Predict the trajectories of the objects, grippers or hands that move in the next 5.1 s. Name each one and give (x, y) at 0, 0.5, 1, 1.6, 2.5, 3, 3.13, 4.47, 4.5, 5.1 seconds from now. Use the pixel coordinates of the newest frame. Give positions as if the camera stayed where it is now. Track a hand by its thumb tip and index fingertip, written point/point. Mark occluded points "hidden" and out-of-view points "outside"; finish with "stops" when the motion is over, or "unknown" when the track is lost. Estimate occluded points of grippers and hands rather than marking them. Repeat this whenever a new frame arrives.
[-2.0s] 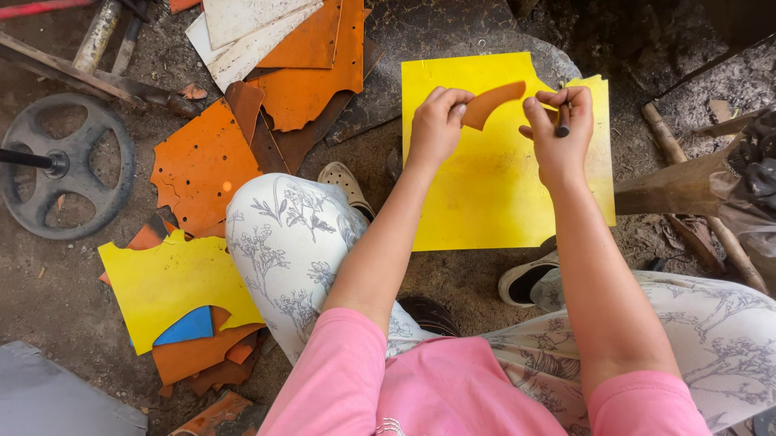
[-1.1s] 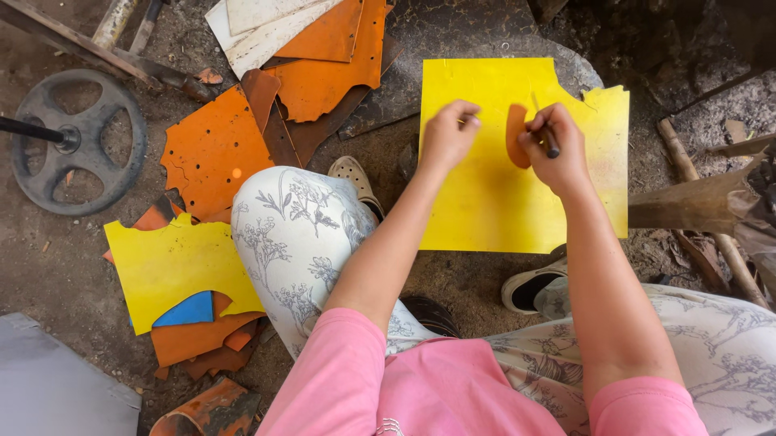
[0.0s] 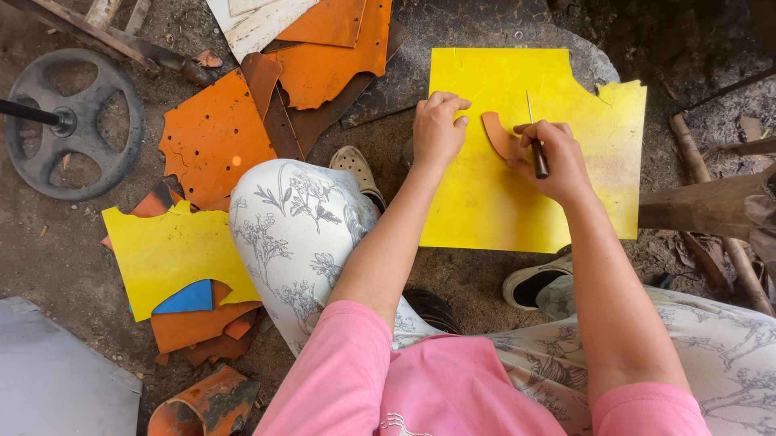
awl with dark wooden handle: (537, 151) (534, 152) (531, 151) (641, 121) (617, 126) (556, 127) (554, 128) (585, 147) (585, 149) (567, 157)
left hand: (463, 120)/(465, 107) (464, 121)/(468, 107) (432, 92)/(433, 80) (430, 93)/(430, 77) (511, 161)/(505, 144) (510, 164)/(505, 146) (508, 165)/(505, 147) (502, 154)/(500, 138) stops
right hand: (511, 164)/(526, 145) (513, 163)/(523, 145) (512, 162)/(521, 145) (639, 91)/(628, 96) (606, 99)/(611, 115) (538, 108)/(548, 125) (536, 110)/(546, 127) (568, 127)/(578, 148) (569, 129)/(579, 150) (557, 138)/(566, 160)

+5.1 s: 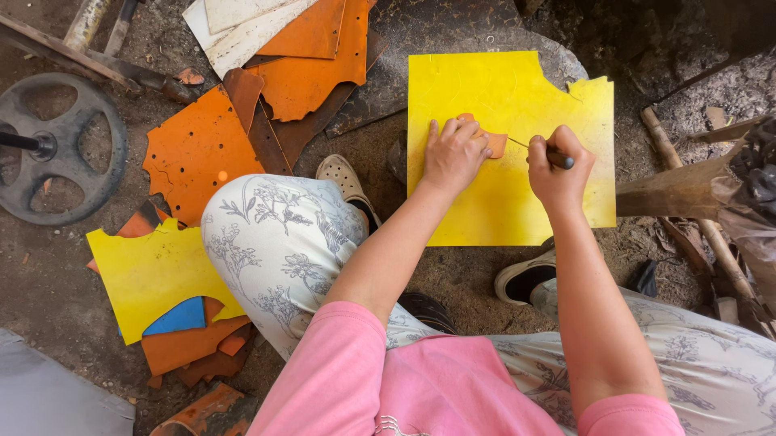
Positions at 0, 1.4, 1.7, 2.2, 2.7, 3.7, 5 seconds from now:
awl with dark wooden handle: (550, 154) (525, 157) (556, 159) (608, 149) (517, 107) (506, 131) (500, 81)
left hand: (488, 155)/(485, 142) (482, 138)/(482, 128) (487, 140)/(481, 134) (482, 159)/(486, 142) (509, 159)/(506, 134) (493, 152)/(497, 137) (503, 155)/(493, 144)
right hand: (539, 135)/(550, 156) (507, 138)/(525, 160) (534, 143)/(551, 161) (585, 130)/(595, 147) (495, 97)/(514, 108) (486, 128)/(502, 132) (481, 75)/(497, 90)

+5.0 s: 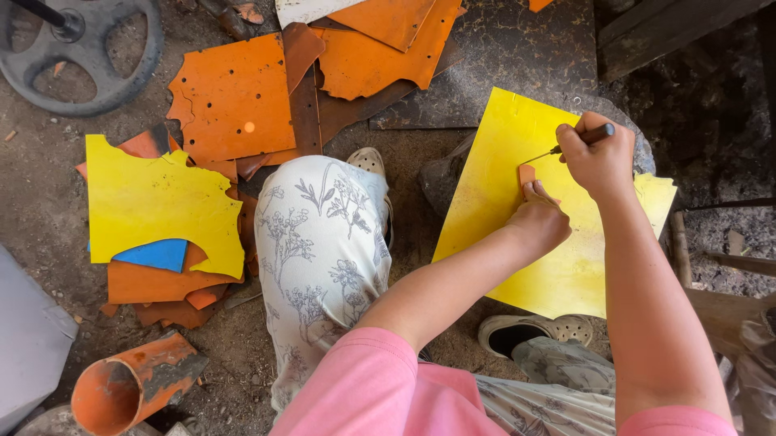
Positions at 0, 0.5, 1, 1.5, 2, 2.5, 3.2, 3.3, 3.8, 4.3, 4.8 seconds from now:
small curved orange template: (527, 179) (523, 181) (522, 181) (521, 183) (525, 184) (528, 198) (546, 215) (542, 215) (550, 219) (591, 201) (561, 187)
awl with dark wooden handle: (580, 139) (578, 141) (600, 168) (574, 178) (562, 187) (555, 202) (567, 240) (560, 243) (572, 238) (634, 238) (589, 221)
large yellow sheet with notched corner: (549, 206) (549, 206) (549, 206) (549, 206) (549, 206) (549, 206) (538, 203) (523, 200) (512, 202) stops
left hand: (549, 205)/(542, 191) (540, 208)/(536, 196) (533, 219)/(534, 200) (533, 223)/(534, 201) (546, 222)/(552, 203) (484, 173)/(482, 154) (443, 215)/(434, 184) (425, 202)/(420, 169) (413, 175)/(406, 147) (471, 176)/(478, 154) (483, 156)/(486, 144)
right hand: (564, 126)/(573, 146) (562, 129)/(571, 148) (583, 152)/(593, 172) (559, 160)/(573, 180) (544, 169)/(566, 190) (534, 203)/(544, 193) (544, 239)/(561, 233) (539, 238)/(557, 233) (545, 242)/(568, 230) (610, 216)/(629, 220) (580, 203)/(588, 206)

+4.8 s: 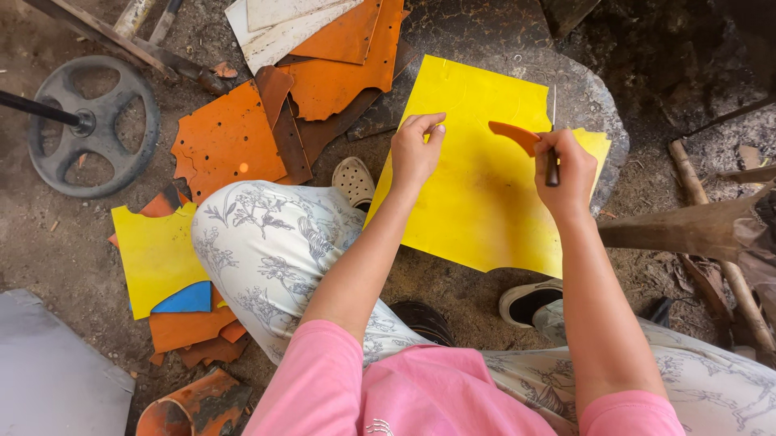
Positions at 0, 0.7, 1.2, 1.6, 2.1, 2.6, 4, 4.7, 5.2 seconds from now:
small curved orange template: (518, 136) (510, 159) (503, 148) stops
awl with dark wooden handle: (553, 160) (548, 179) (544, 165) (544, 163) (663, 163) (633, 175) (554, 124) (566, 117) (588, 114)
left hand: (440, 128)/(442, 116) (486, 154)/(483, 143) (478, 143)/(478, 136) (478, 140)/(479, 130) (406, 125)/(407, 110) (511, 190)/(513, 156) (514, 172)/(514, 164) stops
right hand: (541, 146)/(546, 146) (523, 174)/(542, 168) (522, 161)/(538, 157) (522, 158)/(540, 155) (674, 144)/(661, 141) (624, 149)/(618, 160) (542, 100)/(550, 121) (546, 106)/(560, 122) (567, 100)/(582, 123)

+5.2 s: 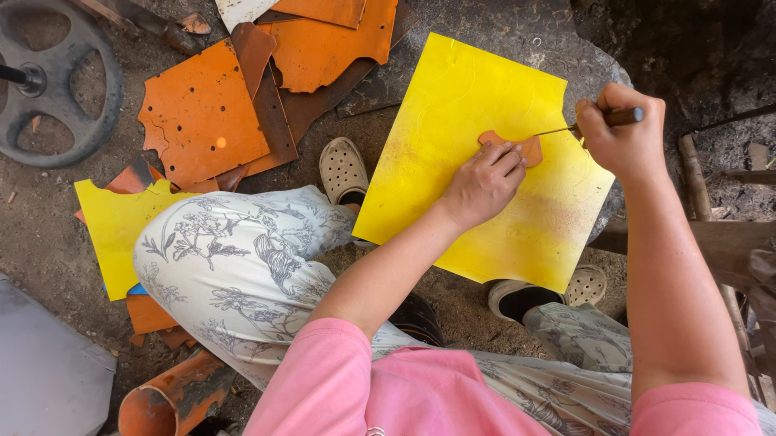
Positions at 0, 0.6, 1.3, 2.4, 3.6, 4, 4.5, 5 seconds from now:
small curved orange template: (512, 148) (512, 149) (525, 148) (522, 144) (522, 152) (525, 151) (530, 149) (515, 139)
awl with dark wooden handle: (606, 119) (613, 140) (604, 178) (527, 181) (622, 185) (584, 201) (557, 220) (564, 128)
left hand: (515, 174)/(516, 165) (515, 172)/(517, 164) (509, 152)/(518, 148) (512, 149)/(524, 147) (507, 148)/(502, 148) (517, 149)/(514, 151) (515, 154)/(520, 157) (530, 177)/(529, 164)
right hand: (585, 100)/(598, 128) (596, 113)/(605, 144) (591, 154)/(601, 179) (515, 151)/(516, 172) (606, 154)/(606, 178) (580, 170)/(580, 196) (558, 188)/(556, 213) (541, 107)/(553, 134)

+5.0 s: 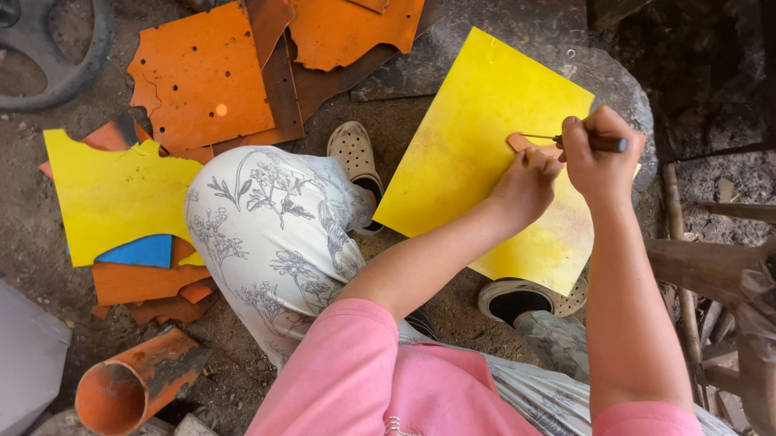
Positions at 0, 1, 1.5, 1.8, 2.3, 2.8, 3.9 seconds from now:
awl with dark wooden handle: (593, 142) (569, 123) (549, 144) (553, 159) (572, 131) (582, 122) (618, 135)
left hand: (540, 186)/(540, 173) (551, 180)/(555, 164) (550, 182)/(559, 156) (547, 184)/(559, 160) (536, 185)/(541, 169) (543, 181)/(538, 174) (527, 185)/(537, 166)
right hand: (573, 119)/(581, 147) (559, 106)/(572, 132) (536, 120)/(552, 148) (542, 136)/(555, 158) (557, 110)/(566, 135) (566, 102)/(574, 125) (601, 120)/(610, 143)

